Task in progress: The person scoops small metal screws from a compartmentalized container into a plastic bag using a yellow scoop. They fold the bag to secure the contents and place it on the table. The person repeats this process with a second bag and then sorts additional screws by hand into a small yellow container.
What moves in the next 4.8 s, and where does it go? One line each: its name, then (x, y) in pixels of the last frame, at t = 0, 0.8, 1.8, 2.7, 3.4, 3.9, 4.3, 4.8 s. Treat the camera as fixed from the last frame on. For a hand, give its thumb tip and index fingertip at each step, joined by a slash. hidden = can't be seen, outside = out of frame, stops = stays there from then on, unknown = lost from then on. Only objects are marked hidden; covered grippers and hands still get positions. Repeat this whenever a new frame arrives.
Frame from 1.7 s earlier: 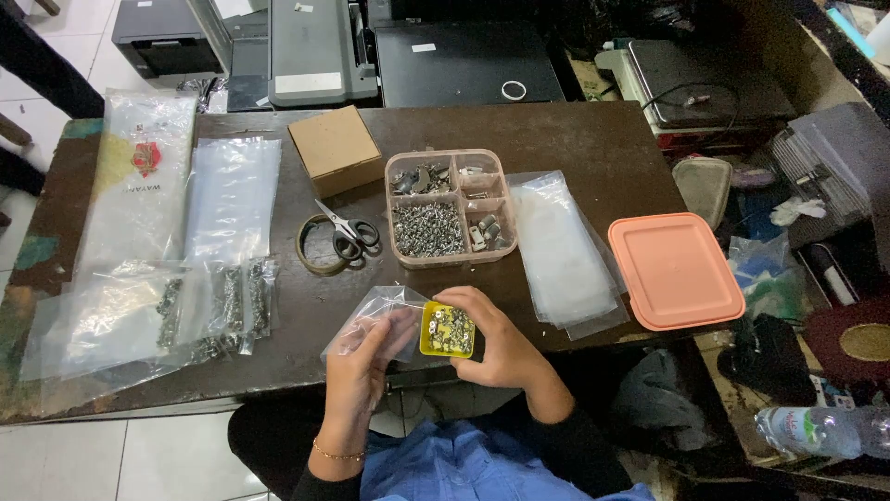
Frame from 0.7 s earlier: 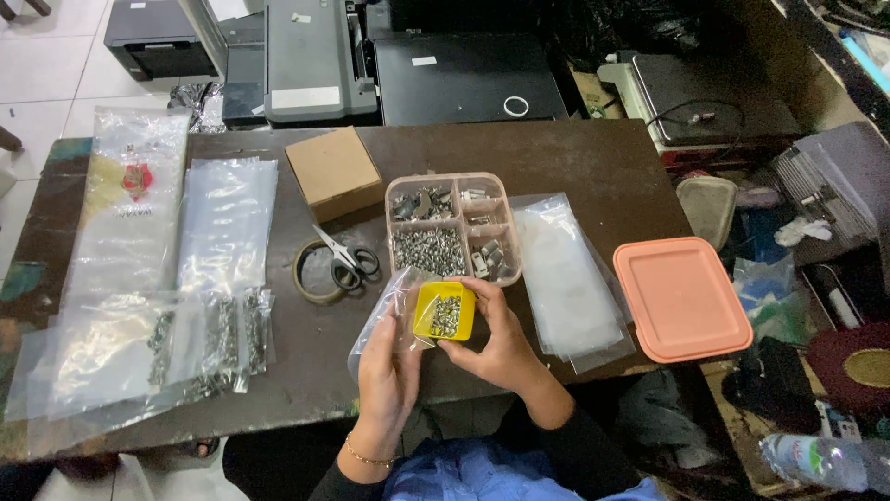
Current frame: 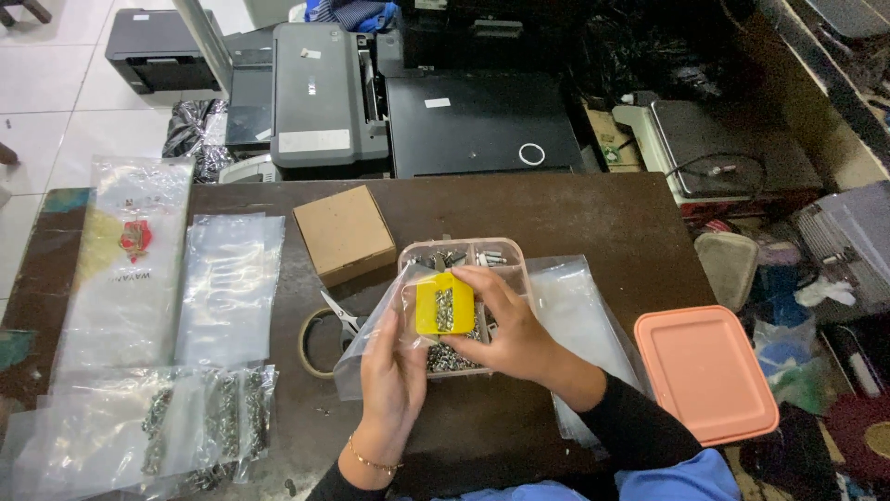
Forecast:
small yellow plastic container: (445, 305) (419, 259) (408, 259) (391, 289) (282, 335) (346, 300) (467, 266) (457, 275)
clear plastic bag: (382, 331) (381, 296) (381, 298) (353, 307) (287, 352) (306, 344) (317, 332) (327, 319)
left hand: (393, 313)/(404, 283) (390, 276)/(397, 251) (398, 284)/(401, 258) (386, 304)/(362, 281) (304, 334)/(296, 313) (334, 326)/(319, 300) (354, 327)/(340, 298) (355, 324)/(351, 296)
right hand: (446, 341)/(454, 273) (420, 291)/(413, 235) (416, 290)/(413, 233) (408, 319)/(388, 250) (322, 347)/(261, 310) (378, 325)/(334, 260) (485, 296)/(467, 238) (409, 296)/(366, 257)

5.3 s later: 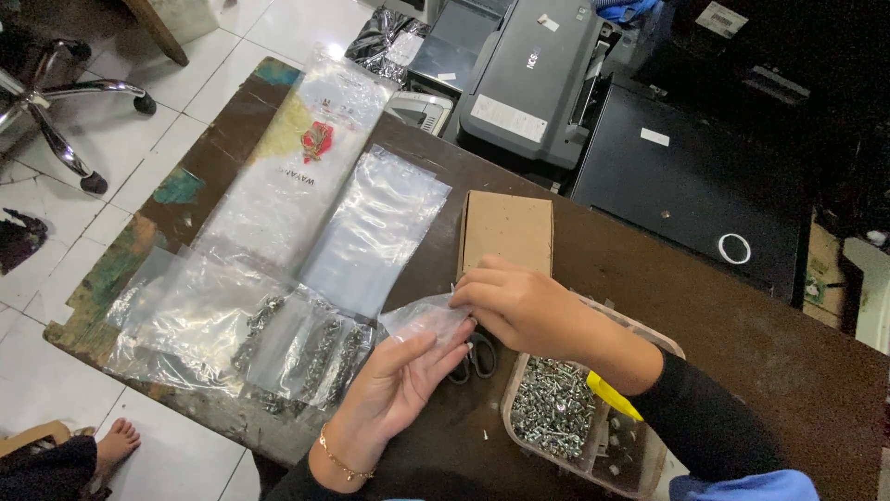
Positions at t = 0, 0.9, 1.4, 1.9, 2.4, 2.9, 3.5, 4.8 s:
clear plastic bag: (424, 326) (382, 289) (362, 299) (349, 314) (353, 315) (365, 330) (337, 334) (377, 349)
left hand: (435, 336)/(455, 313) (360, 317)/(365, 322) (346, 336)/(342, 314) (334, 341)/(333, 343) (323, 357)/(317, 351) (322, 359)/(325, 350) (316, 359)/(312, 333) (335, 378)/(342, 370)
right hand: (466, 306)/(457, 307) (404, 297)/(388, 177) (377, 310)/(367, 308) (367, 347)/(363, 319) (367, 349)/(360, 335) (368, 367)/(362, 352) (366, 353)/(342, 348) (403, 345)/(376, 347)

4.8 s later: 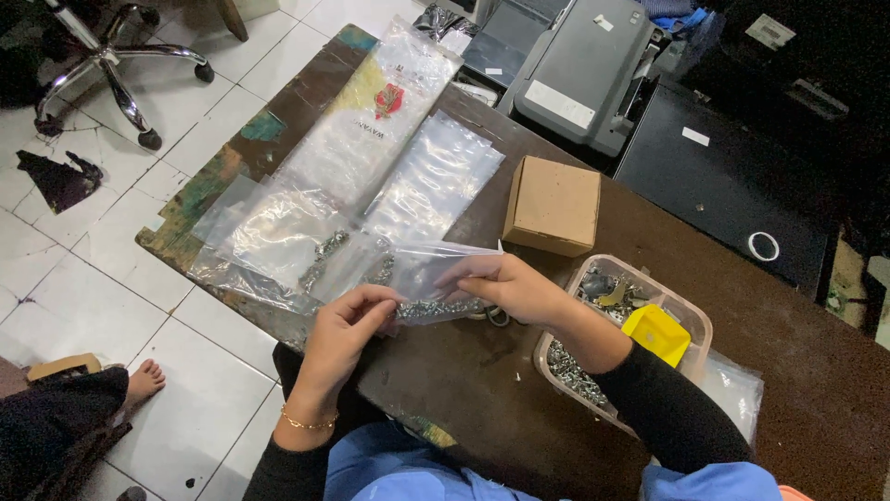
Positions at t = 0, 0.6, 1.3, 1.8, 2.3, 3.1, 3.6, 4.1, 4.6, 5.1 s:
clear plastic bag: (434, 281) (433, 274) (449, 281) (503, 299) (607, 356) (675, 391) (708, 412) (693, 449) (638, 437) (617, 401)
left hand: (392, 304)/(399, 299) (420, 312)/(416, 298) (426, 300)/(432, 294) (484, 328)/(487, 317) (563, 374)/(572, 376) (645, 404)/(662, 394) (711, 408)/(737, 404) (636, 443)/(638, 434) (588, 453)/(585, 446) (572, 419)/(571, 415)
right hand: (460, 278)/(435, 277) (441, 300)/(433, 288) (452, 310)/(448, 300) (515, 329)/(504, 313) (627, 395)/(622, 353) (679, 432)/(706, 398) (674, 434)/(668, 420) (744, 471)/(724, 455) (655, 461)/(646, 442) (632, 424)/(624, 411)

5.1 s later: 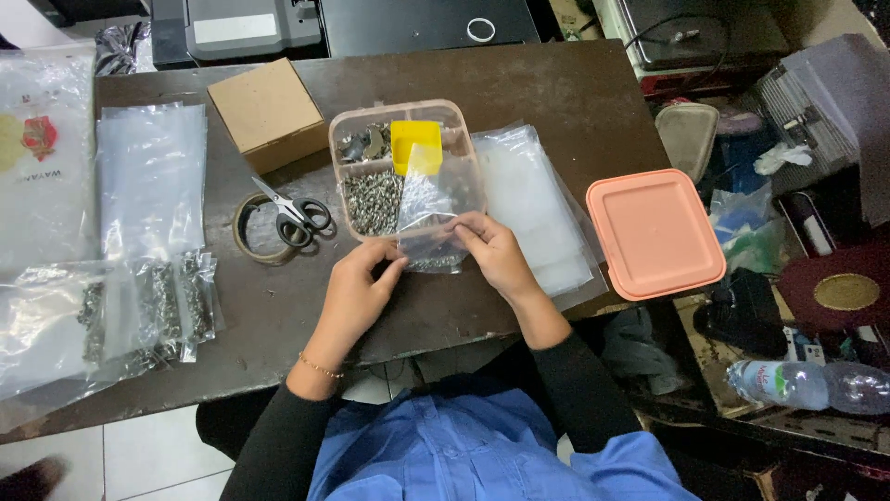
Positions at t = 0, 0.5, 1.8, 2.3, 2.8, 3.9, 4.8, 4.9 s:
clear plastic bag: (428, 220) (421, 236) (375, 278) (358, 273) (358, 266) (363, 274) stops
left hand: (402, 259)/(402, 258) (383, 281)/(387, 275) (350, 301)/(350, 282) (337, 281)/(339, 272) (322, 321)/(314, 298) (359, 346)/(363, 330) (345, 349)/(349, 346) (347, 346)/(351, 345)
right hand: (457, 227)/(445, 224) (440, 245)/(425, 245) (380, 279)/(362, 251) (395, 305)/(375, 301) (388, 326)/(367, 322) (404, 345)/(390, 321) (405, 329)/(402, 333) (404, 327)/(400, 332)

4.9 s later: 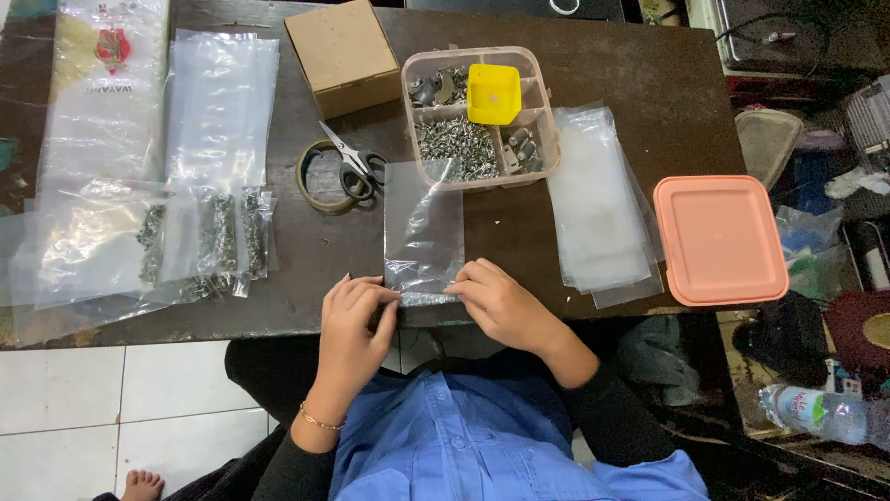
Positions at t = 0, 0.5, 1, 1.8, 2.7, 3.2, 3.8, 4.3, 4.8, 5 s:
clear plastic bag: (423, 234) (421, 229) (415, 228) (421, 258) (413, 264) (406, 264) (407, 263) (408, 274) stops
left hand: (395, 304)/(400, 303) (391, 280)/(392, 280) (408, 304)/(420, 282) (404, 330)/(411, 313) (387, 323)/(394, 318) (379, 314)/(392, 298) (384, 327)/(384, 293) (388, 333)/(393, 318) (380, 324)/(386, 319) (379, 308)/(379, 310)
right hand: (457, 293)/(451, 298) (463, 279)/(456, 288) (436, 291)/(427, 284) (455, 317)/(442, 311) (457, 314)/(447, 316) (436, 312)/(420, 306) (465, 312)/(449, 303) (433, 333)/(421, 326) (440, 320)/(429, 322) (442, 302)/(429, 307)

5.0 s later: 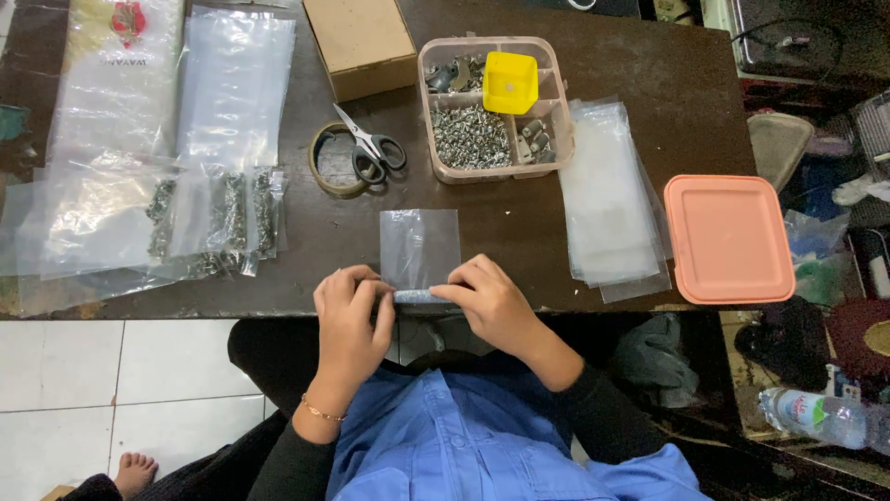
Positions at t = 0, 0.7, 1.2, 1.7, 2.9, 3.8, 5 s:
clear plastic bag: (420, 257) (414, 254) (422, 276) (420, 274) (419, 280) (418, 277) (420, 289)
left hand: (388, 292)/(388, 294) (399, 311)/(411, 284) (398, 325)/(412, 308) (395, 306)/(400, 300) (398, 321)/(408, 308) (406, 313)/(411, 293) (405, 307)/(409, 293)
right hand: (451, 288)/(438, 293) (446, 301)/(434, 293) (448, 319)/(436, 314) (453, 296)/(443, 302) (445, 317)/(436, 310) (436, 306)/(430, 296) (439, 311)/(435, 296)

